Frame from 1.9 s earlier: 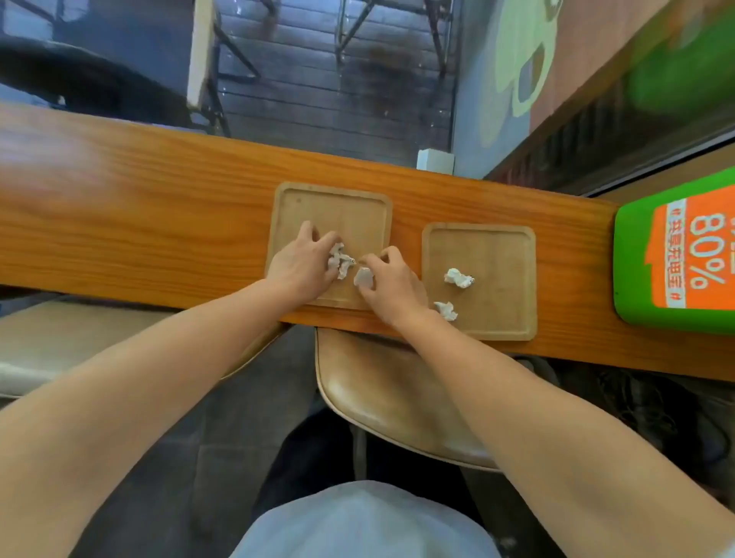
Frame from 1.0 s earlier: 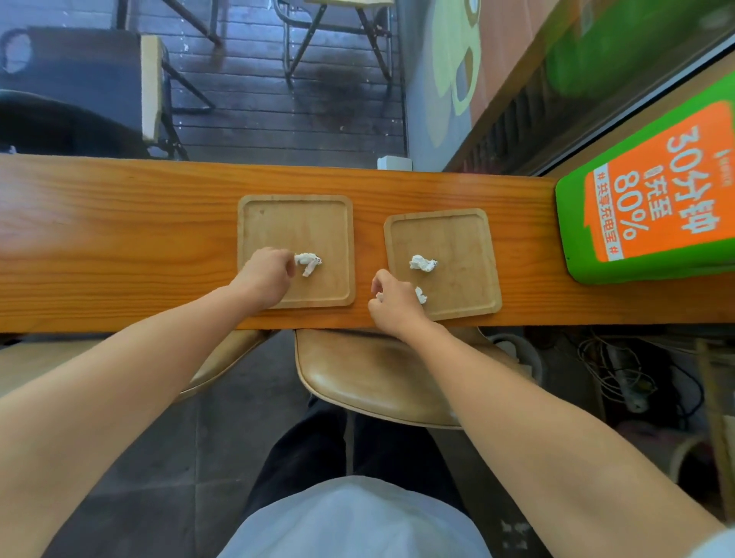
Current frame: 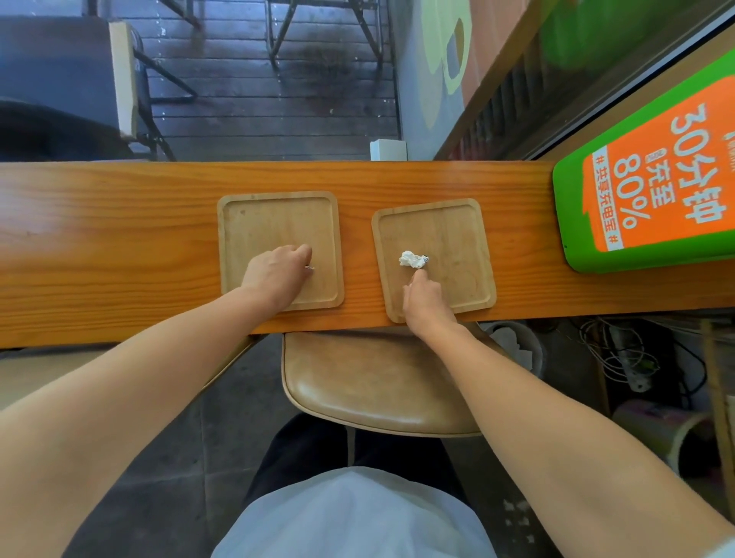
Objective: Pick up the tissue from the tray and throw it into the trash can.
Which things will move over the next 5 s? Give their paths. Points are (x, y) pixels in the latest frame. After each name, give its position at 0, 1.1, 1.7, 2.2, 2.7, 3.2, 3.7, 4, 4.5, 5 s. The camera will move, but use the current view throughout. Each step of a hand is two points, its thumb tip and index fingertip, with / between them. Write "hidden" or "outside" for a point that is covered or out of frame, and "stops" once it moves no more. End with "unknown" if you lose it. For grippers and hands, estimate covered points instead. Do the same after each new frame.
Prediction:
crumpled white tissue: (308, 269) (294, 259) hidden hidden hidden hidden hidden hidden hidden hidden
crumpled white tissue: (413, 260) (409, 256) (411, 250) (423, 271) (491, 306) hidden hidden hidden hidden (515, 375)
left hand: (311, 263)/(303, 263) (304, 255)/(287, 240) (292, 263)/(283, 266) (286, 269)/(282, 276) (343, 286)/(320, 312) (569, 457)/(534, 444) (650, 499)/(610, 476) (572, 438)/(551, 436) (557, 404)/(545, 407) (506, 362)/(500, 360)
right hand: (409, 284)/(413, 284) (402, 252)/(418, 242) (408, 253)/(410, 250) (415, 263)/(425, 289) (496, 307)/(493, 315) (713, 520)/(707, 528) outside/(707, 555) (669, 512)/(660, 511) (605, 431)/(602, 434) (515, 379)/(519, 373)

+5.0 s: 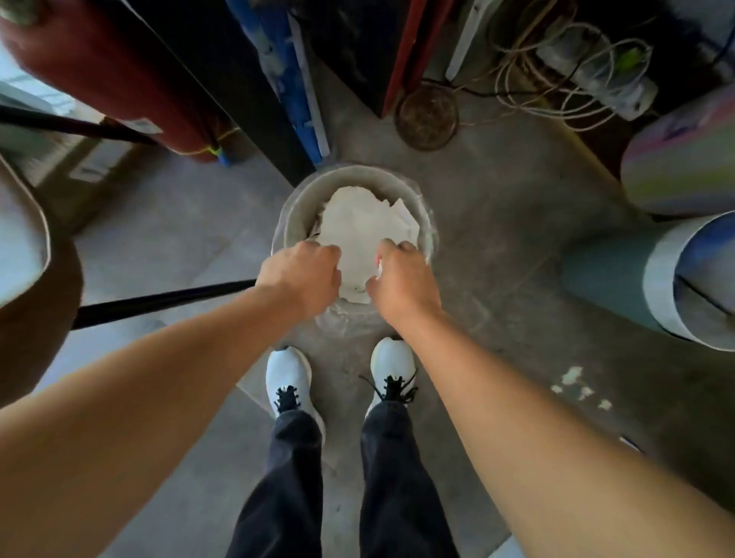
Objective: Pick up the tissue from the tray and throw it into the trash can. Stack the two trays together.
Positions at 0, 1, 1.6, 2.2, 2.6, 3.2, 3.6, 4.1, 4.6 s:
left hand: (333, 263)/(328, 267) (277, 356)/(238, 321) unknown
right hand: (375, 277)/(379, 261) (394, 319)/(399, 333) unknown

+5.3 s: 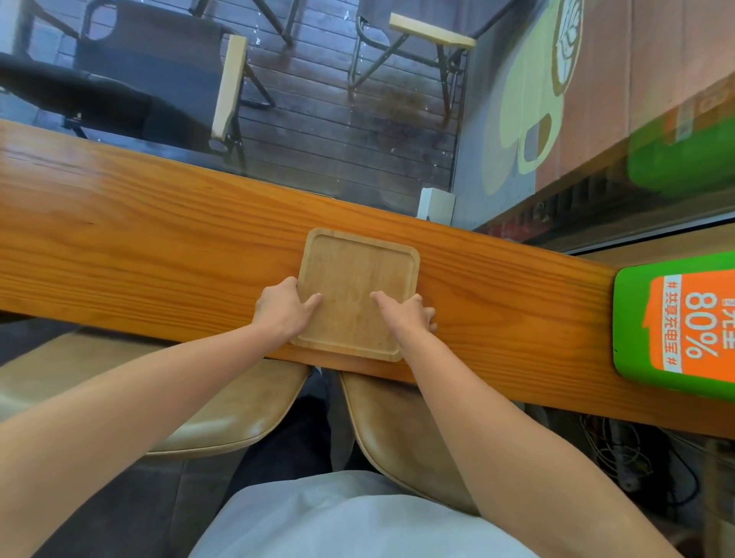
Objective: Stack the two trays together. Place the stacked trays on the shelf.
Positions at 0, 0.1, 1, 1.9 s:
square wooden tray: (356, 295) (354, 295) (366, 283) (698, 538)
square wooden tray: (356, 298) (354, 299) (366, 288) (689, 540)
left hand: (322, 290)/(299, 293) (321, 303)/(295, 297) (333, 261)/(319, 264) outside/(688, 485)
right hand: (376, 292)/(418, 297) (377, 291)/(417, 295) (420, 288)/(406, 294) outside

